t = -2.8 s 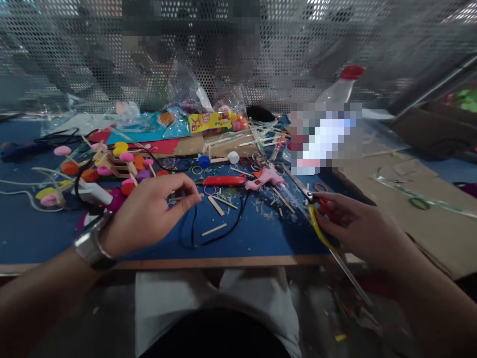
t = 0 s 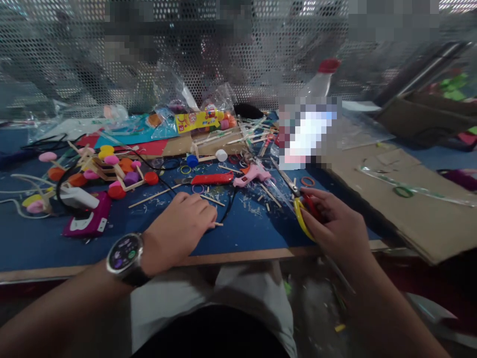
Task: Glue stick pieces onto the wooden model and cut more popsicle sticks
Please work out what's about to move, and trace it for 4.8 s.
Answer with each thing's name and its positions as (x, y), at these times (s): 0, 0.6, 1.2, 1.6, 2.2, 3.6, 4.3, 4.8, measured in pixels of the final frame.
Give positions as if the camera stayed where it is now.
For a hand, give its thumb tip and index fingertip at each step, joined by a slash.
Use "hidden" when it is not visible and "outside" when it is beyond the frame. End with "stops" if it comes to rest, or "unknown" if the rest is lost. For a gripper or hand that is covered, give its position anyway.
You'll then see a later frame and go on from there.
scissors with red and yellow handles: (297, 197) (322, 209) (322, 206) (321, 207) hidden (283, 204) stops
bunch of short wooden stick pieces: (217, 224) (224, 207) (218, 203) (216, 210) (208, 196) (194, 187) stops
left hand: (214, 219)/(206, 224) (222, 205)/(216, 209) (214, 202)/(206, 204) (213, 213)/(201, 211) (214, 192)/(204, 208) (207, 176)/(213, 182) (210, 179)/(215, 184) (208, 182)/(216, 186)
right hand: (298, 208)/(299, 192) (323, 218)/(325, 206) (320, 214)/(325, 208) (321, 208)/(324, 206) (231, 204)/(223, 185) (203, 200)/(192, 173) (205, 200)/(198, 169) (205, 196)/(201, 176)

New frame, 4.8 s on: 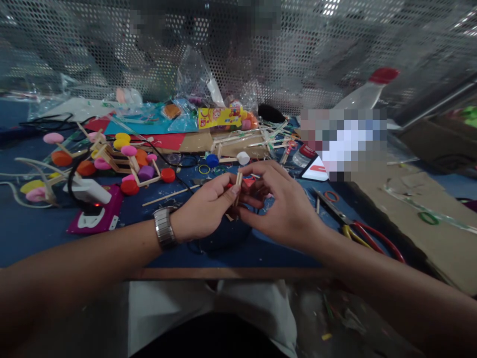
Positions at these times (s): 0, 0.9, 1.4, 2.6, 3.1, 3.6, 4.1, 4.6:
bunch of short wooden stick pieces: (238, 188) (246, 197) (246, 197) (237, 181) (235, 178) (238, 186) (238, 191) (241, 192)
short wooden stick piece: hidden hidden hidden (234, 204) (237, 205) (249, 176) (248, 174) (251, 183)
left hand: (246, 186)/(253, 191) (257, 198)/(243, 205) (268, 199)/(246, 204) (255, 179)/(238, 182) (253, 177)/(237, 177) (256, 186)/(240, 186) (257, 194)/(241, 192) (255, 194)/(241, 194)
right hand: (239, 201)/(238, 179) (246, 210)/(246, 183) (246, 210)/(246, 186) (249, 213)/(250, 214) (251, 212)/(251, 216) (246, 189)/(248, 200) (241, 196)/(248, 173) (241, 201)/(238, 168)

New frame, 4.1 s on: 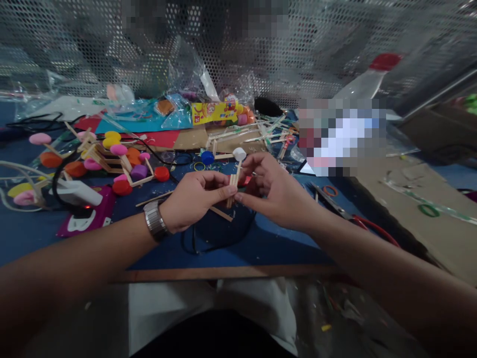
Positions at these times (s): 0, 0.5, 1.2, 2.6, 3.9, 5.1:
bunch of short wooden stick pieces: (232, 190) (235, 190) (235, 194) (237, 224) (226, 216) (226, 221)
short wooden stick piece: (238, 173) (241, 183) (238, 192) (237, 226) (227, 213) (226, 212)
left hand: (251, 193)/(235, 191) (249, 193)/(235, 192) (251, 195)/(237, 194) (232, 228)/(234, 230) (213, 210)/(212, 217) (213, 220)/(218, 227)
right hand: (235, 195)/(242, 171) (235, 200)/(232, 166) (231, 211)/(233, 170) (243, 226)/(245, 230) (243, 215)/(238, 222) (241, 218)/(238, 226)

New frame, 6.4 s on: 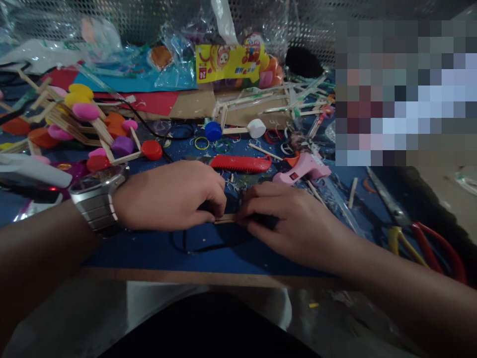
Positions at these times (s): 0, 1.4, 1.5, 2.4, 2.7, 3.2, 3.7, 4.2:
left hand: (213, 215)/(217, 224) (207, 208)/(213, 218) (207, 208)/(212, 218) (210, 209)/(216, 220) (212, 210)/(216, 221) (216, 213)/(210, 223) (215, 207)/(206, 224) (222, 215)/(212, 222)

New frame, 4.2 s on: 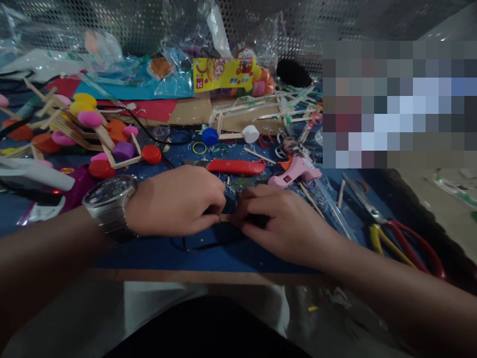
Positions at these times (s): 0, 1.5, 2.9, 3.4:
red utility knife: (235, 167) (235, 167) (329, 303) (297, 286)
bunch of short wooden stick pieces: (226, 218) (236, 218) (239, 218) (240, 217)
short wooden stick piece: (226, 220) (242, 221) stops
left hand: (219, 215)/(210, 222) (222, 216)/(221, 222) (232, 218)/(238, 226) (230, 214)/(241, 227)
right hand: (243, 219)/(234, 226) (302, 167)/(292, 170) (294, 290)/(294, 260) (270, 255)/(260, 246)

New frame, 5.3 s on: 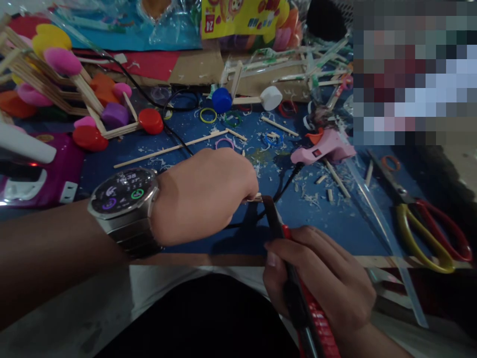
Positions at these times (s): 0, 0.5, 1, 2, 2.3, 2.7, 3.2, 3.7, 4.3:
red utility knife: (300, 288) (298, 288) (296, 286) (301, 292) (296, 287) (294, 285) (296, 285) (294, 276) (297, 276)
right hand: (273, 248)/(266, 256) (270, 246)/(261, 255) (269, 241)/(262, 250) (274, 243)/(265, 255) (271, 243)/(263, 255) (275, 248)/(264, 257) (275, 255)/(267, 262) (270, 239)/(262, 249) (275, 245)/(264, 254)

